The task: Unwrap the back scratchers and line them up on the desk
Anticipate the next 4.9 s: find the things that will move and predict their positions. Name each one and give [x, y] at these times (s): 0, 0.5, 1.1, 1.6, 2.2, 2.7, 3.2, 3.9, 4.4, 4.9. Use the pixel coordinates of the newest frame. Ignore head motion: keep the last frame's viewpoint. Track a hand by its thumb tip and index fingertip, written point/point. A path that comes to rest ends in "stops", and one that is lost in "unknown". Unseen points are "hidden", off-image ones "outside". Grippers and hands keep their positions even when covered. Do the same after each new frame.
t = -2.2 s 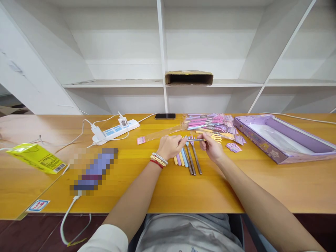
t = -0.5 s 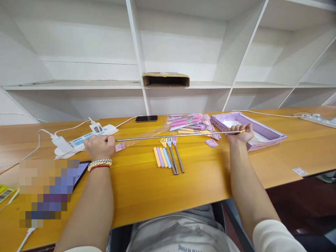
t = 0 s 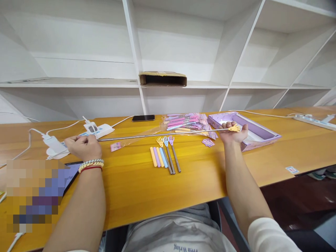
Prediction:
yellow telescopic back scratcher: [163, 135] [169, 135] [171, 135] [162, 135] [162, 136] [164, 138] [161, 138] [154, 146] [152, 139] [153, 138]
right hand: [249, 124]/[235, 127] [238, 125]/[234, 126] [238, 125]/[234, 124] [247, 124]/[233, 125] [254, 125]/[246, 116] [240, 122]/[235, 123] [225, 124]/[218, 129] [167, 149]/[168, 149] [182, 139]/[188, 141] [219, 128]/[225, 130]

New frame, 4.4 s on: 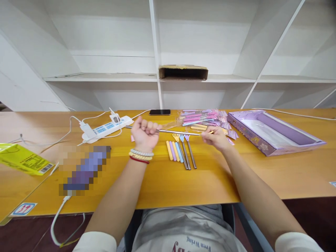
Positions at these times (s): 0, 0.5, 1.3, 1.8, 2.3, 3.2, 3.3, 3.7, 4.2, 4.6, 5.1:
yellow telescopic back scratcher: [171, 132] [171, 131] [179, 126] [183, 127] [177, 134] [187, 138] [186, 137] [188, 135] [192, 129] [185, 128] [183, 133]
left hand: [142, 116]/[143, 131] [92, 129]/[100, 129] [108, 124]/[116, 122] [112, 125]/[111, 125] [108, 128]/[108, 131] [177, 135]/[172, 144] [176, 135]/[172, 142] [177, 135]/[169, 144] [120, 126]/[117, 135] [113, 126]/[110, 134] [164, 128]/[162, 140]
right hand: [201, 135]/[206, 138] [243, 126]/[250, 129] [256, 121]/[249, 125] [264, 125]/[253, 123] [252, 126]/[249, 125] [196, 134]/[198, 136] [195, 134]/[198, 136] [201, 129]/[204, 130] [268, 122]/[268, 124] [263, 120]/[264, 122] [201, 127]/[200, 126]

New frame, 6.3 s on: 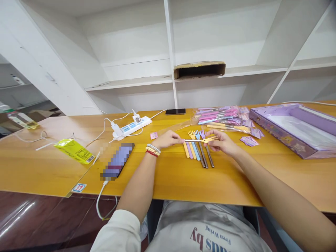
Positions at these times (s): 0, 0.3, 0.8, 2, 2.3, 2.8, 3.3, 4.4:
yellow telescopic back scratcher: [197, 141] [207, 132] [207, 136] [220, 136] [224, 131] [244, 119] [236, 123] [217, 141]
clear plastic wrapper: [177, 128] [177, 128] [177, 128] [176, 126] [178, 118] [190, 125] [194, 121] [169, 132]
small pink label card: [154, 135] [154, 135] [154, 135] hidden hidden [162, 116] [175, 110] [162, 118]
left hand: [186, 142]/[179, 147] [197, 138]/[193, 146] [205, 151]/[194, 156] [169, 135]/[166, 137] [168, 128]/[168, 128] [169, 126]/[173, 124] [190, 128]/[192, 134] [169, 132]/[169, 127]
right hand: [207, 143]/[207, 137] [223, 126]/[210, 130] [204, 139]/[203, 139] [205, 137]/[210, 143] [211, 133]/[212, 140] [219, 130]/[228, 129] [213, 132]/[221, 132] [213, 135]/[216, 143]

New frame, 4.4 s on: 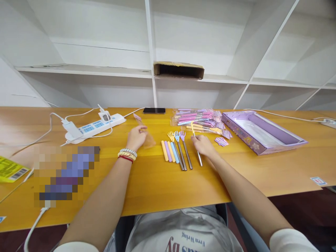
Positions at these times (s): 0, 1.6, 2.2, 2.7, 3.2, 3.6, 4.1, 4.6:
yellow telescopic back scratcher: [197, 145] [197, 155] stops
clear plastic wrapper: [145, 134] [146, 124] [200, 159] [167, 175] [167, 180] [167, 181] [168, 178] [175, 172]
small pink label card: [138, 118] [144, 110] [203, 116] [184, 140] [183, 148] [186, 149] [196, 142] [229, 133]
left hand: [146, 134]/[146, 129] [147, 134]/[146, 129] [190, 155]/[191, 146] [181, 145]/[179, 150] [184, 152]/[187, 155] [185, 153]/[186, 156] [182, 153]/[179, 157] [185, 149]/[181, 153]
right hand: [192, 137]/[194, 145] [203, 140]/[205, 144] [196, 130]/[196, 134] [187, 145]/[189, 131] [189, 149]/[185, 144] [193, 145]/[190, 145] [200, 135]/[200, 140] [230, 136]/[230, 137]

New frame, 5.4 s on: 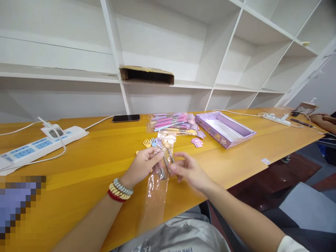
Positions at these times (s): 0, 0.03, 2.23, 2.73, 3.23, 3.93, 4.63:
clear plastic wrapper: [158, 181] [159, 180] [232, 135] hidden hidden hidden hidden
pink telescopic back scratcher: hidden hidden hidden hidden hidden [164, 134] [142, 136]
clear plastic wrapper with purple label: hidden hidden hidden hidden hidden [164, 135] [142, 127]
left hand: [165, 155]/[162, 161] [165, 154]/[162, 159] [160, 157]/[159, 158] [156, 156]/[157, 159] [152, 155]/[154, 158] [141, 145]/[133, 134] [151, 143]/[147, 146]
right hand: [173, 165]/[173, 159] [170, 171]/[170, 166] [217, 132]/[224, 132] [206, 112]/[207, 112] [180, 119]/[179, 117] [181, 132]/[182, 132] [157, 149]/[157, 150]

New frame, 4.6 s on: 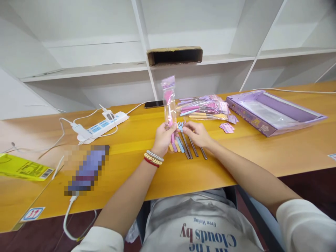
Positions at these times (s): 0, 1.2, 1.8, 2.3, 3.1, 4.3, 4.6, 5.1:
pink telescopic back scratcher: [170, 117] [159, 123] [171, 118] [204, 109] [182, 121] [174, 132] [180, 116] [207, 111]
clear plastic wrapper with purple label: [170, 109] [151, 121] [142, 120] [143, 129] [144, 144] [140, 149] stops
left hand: [178, 124]/[175, 127] [171, 122]/[169, 125] [148, 117]/[151, 120] unknown
right hand: [183, 130]/[183, 131] [183, 133]/[181, 129] [194, 118]/[193, 120] [227, 103]/[224, 107] [189, 137]/[183, 131] [188, 124]/[187, 128] [219, 102]/[219, 109] [281, 94]/[272, 100]

